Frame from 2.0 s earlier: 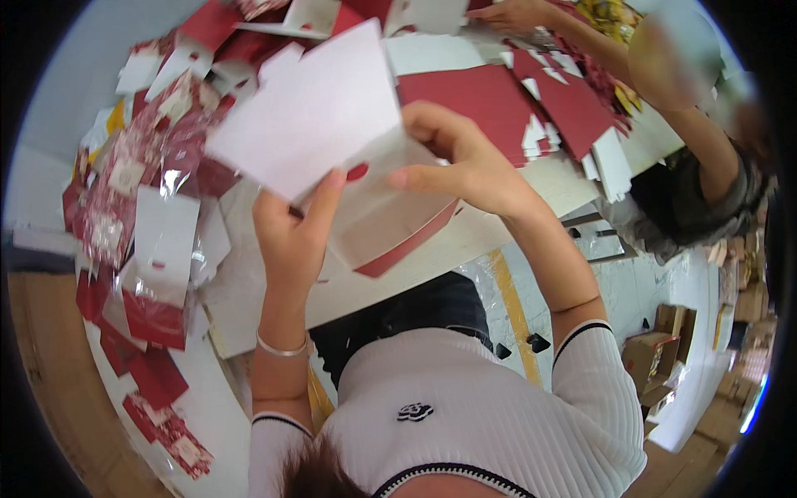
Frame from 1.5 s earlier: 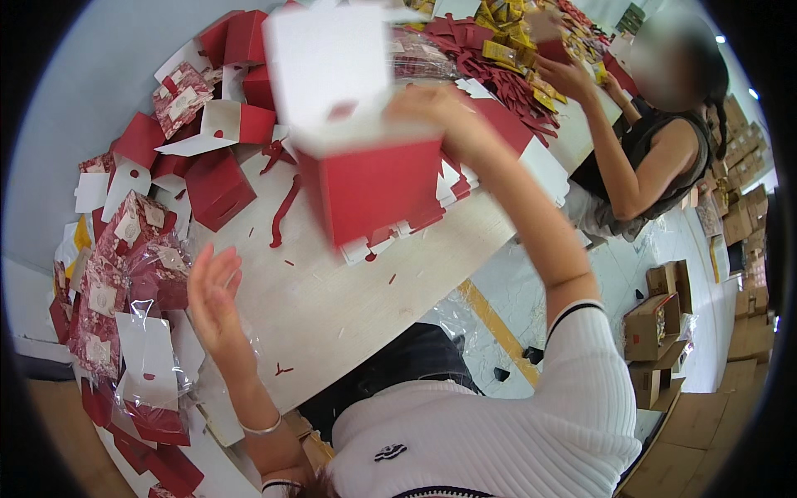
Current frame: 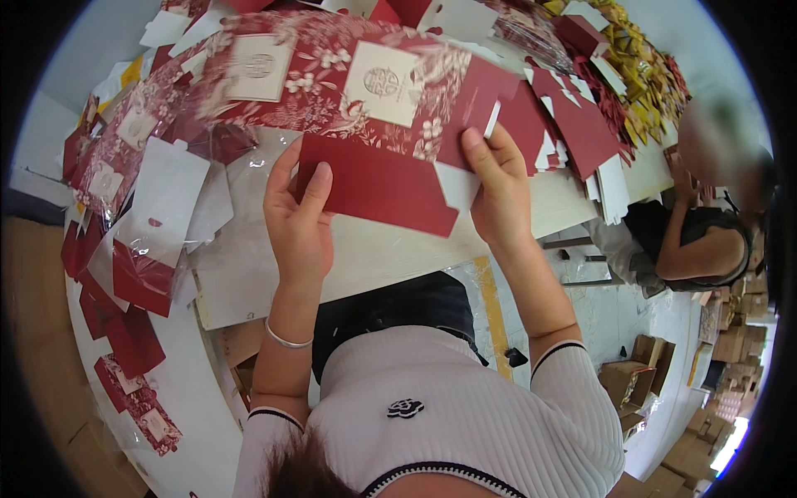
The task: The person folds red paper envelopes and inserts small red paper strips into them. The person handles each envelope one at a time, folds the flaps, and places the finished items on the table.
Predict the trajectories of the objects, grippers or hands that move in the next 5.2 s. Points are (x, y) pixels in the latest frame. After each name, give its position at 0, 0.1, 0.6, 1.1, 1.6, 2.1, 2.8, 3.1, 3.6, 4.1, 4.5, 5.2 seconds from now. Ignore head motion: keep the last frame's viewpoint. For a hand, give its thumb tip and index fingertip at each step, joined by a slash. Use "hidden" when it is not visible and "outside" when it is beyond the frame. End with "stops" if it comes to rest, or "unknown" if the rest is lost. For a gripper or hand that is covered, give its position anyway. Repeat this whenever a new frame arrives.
red floral gift box: (367, 118) (357, 117) (349, 127) (307, 146) (342, 136) (268, 212) (288, 216) (309, 203) (353, 129) (387, 140) (380, 128) (403, 165)
left hand: (320, 166)/(303, 133) (316, 171)/(300, 144) (325, 207)/(310, 178) (287, 214)/(265, 188) (265, 185)/(252, 149) (188, 218)/(196, 163) (239, 204)/(241, 180) (232, 208)/(241, 180) (305, 189)/(311, 45) (289, 86)/(313, 19) (339, 108)/(257, 37) (335, 174)/(335, 94)
right hand: (479, 124)/(463, 109) (467, 128)/(479, 103) (444, 152)/(443, 129) (437, 157)/(427, 151) (417, 178)/(415, 171) (344, 299)/(331, 273) (368, 249)/(357, 244) (391, 214)/(379, 205) (441, 75)/(422, 58) (480, 109)/(443, 12) (441, 99)/(445, 30) (446, 157)/(469, 100)

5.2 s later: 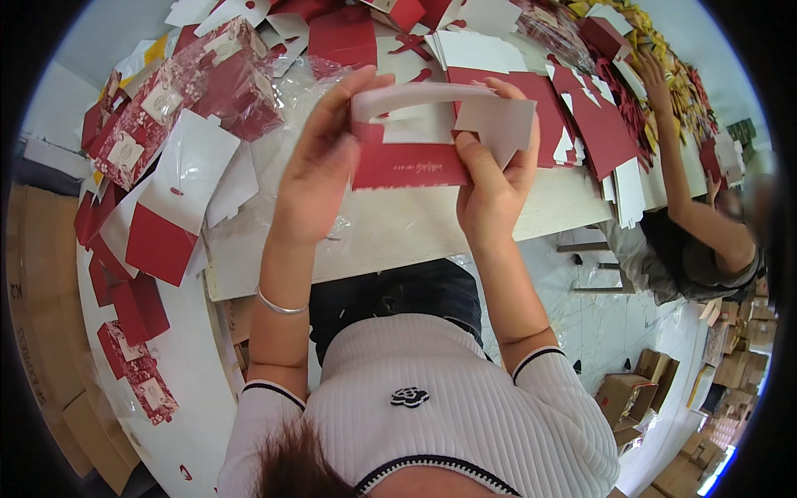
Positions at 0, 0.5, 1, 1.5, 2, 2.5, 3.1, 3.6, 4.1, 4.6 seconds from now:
red floral gift box: (423, 143) (402, 149) (400, 149) (396, 145) (379, 129) (387, 175) (357, 182) (362, 188) (345, 186) (345, 186)
red ribbon strip: (421, 76) (421, 76) (421, 76) (421, 76) (421, 76) (421, 76) (421, 76) (395, 85) (390, 123) (364, 185)
left hand: (356, 144)/(362, 70) (365, 154)/(365, 115) (383, 148)/(373, 111) (370, 158)/(363, 98) (377, 198)/(329, 114) (236, 183)/(285, 153) (359, 203)/(362, 180) (341, 208)/(362, 205) (372, 172)/(384, 140) (364, 175)/(402, 161)
right hand: (466, 141)/(491, 87) (445, 154)/(446, 108) (429, 161)/(436, 116) (427, 151)/(434, 125) (468, 196)/(474, 139) (451, 154)/(455, 127) (390, 219)/(369, 187) (406, 84)/(398, 75) (424, 103)/(409, 76) (395, 188)/(387, 158)

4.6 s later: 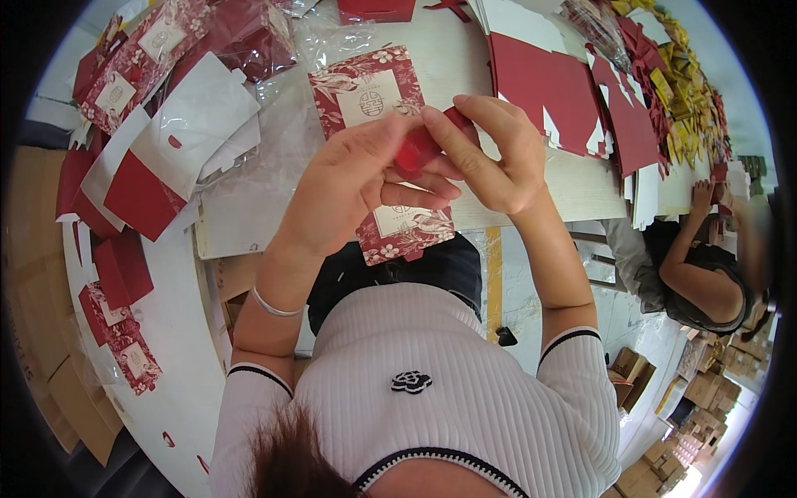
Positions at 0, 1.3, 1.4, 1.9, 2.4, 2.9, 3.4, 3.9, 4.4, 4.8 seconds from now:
red floral gift box: (376, 124) (376, 124) (376, 124) (380, 155) (382, 161) (388, 164) (380, 171) (380, 177) (382, 173) (386, 160)
red ribbon strip: (426, 141) (464, 180) (447, 193) (406, 167) (407, 174) (402, 147) (367, 142) (383, 155) (388, 136) (398, 111)
left hand: (403, 129)/(445, 119) (411, 199)/(405, 139) (406, 206)/(396, 156) (375, 173)/(384, 165) (393, 182)/(400, 166) (363, 176)/(384, 157) (362, 160)/(384, 156) (373, 190)/(374, 174) (358, 189)/(357, 176) (360, 148)/(354, 136)
right hand: (432, 148)/(434, 113) (430, 199)/(424, 178) (422, 200)/(413, 180) (413, 160)/(395, 141) (430, 168)/(406, 144) (418, 149)/(411, 134) (399, 151)/(400, 142) (400, 158)/(396, 151) (401, 136)/(391, 131) (430, 63)/(414, 71)

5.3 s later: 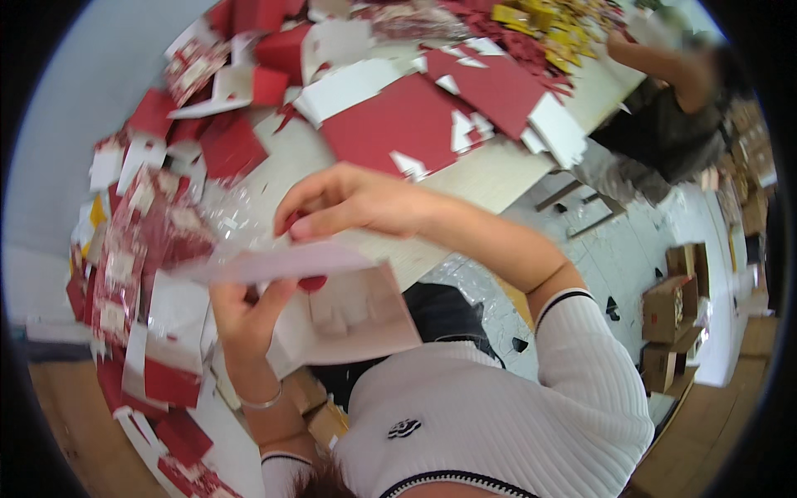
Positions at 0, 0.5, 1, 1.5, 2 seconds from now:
red floral gift box: (326, 299) (327, 198) hidden hidden hidden
red ribbon strip: (303, 249) (305, 194) hidden hidden hidden
flat red box blank with white flaps: (389, 122) (389, 122) (389, 122) (379, 139) (301, 204)
left hand: (288, 278)/(279, 259) (266, 191)/(264, 173) (284, 222)/(296, 208) (395, 205)/(336, 167) (308, 213)/(248, 173)
right hand: (301, 236)/(278, 232) (380, 263)/(351, 165) (430, 48)/(436, 19) (346, 101)/(379, 95) (201, 135)/(207, 125)

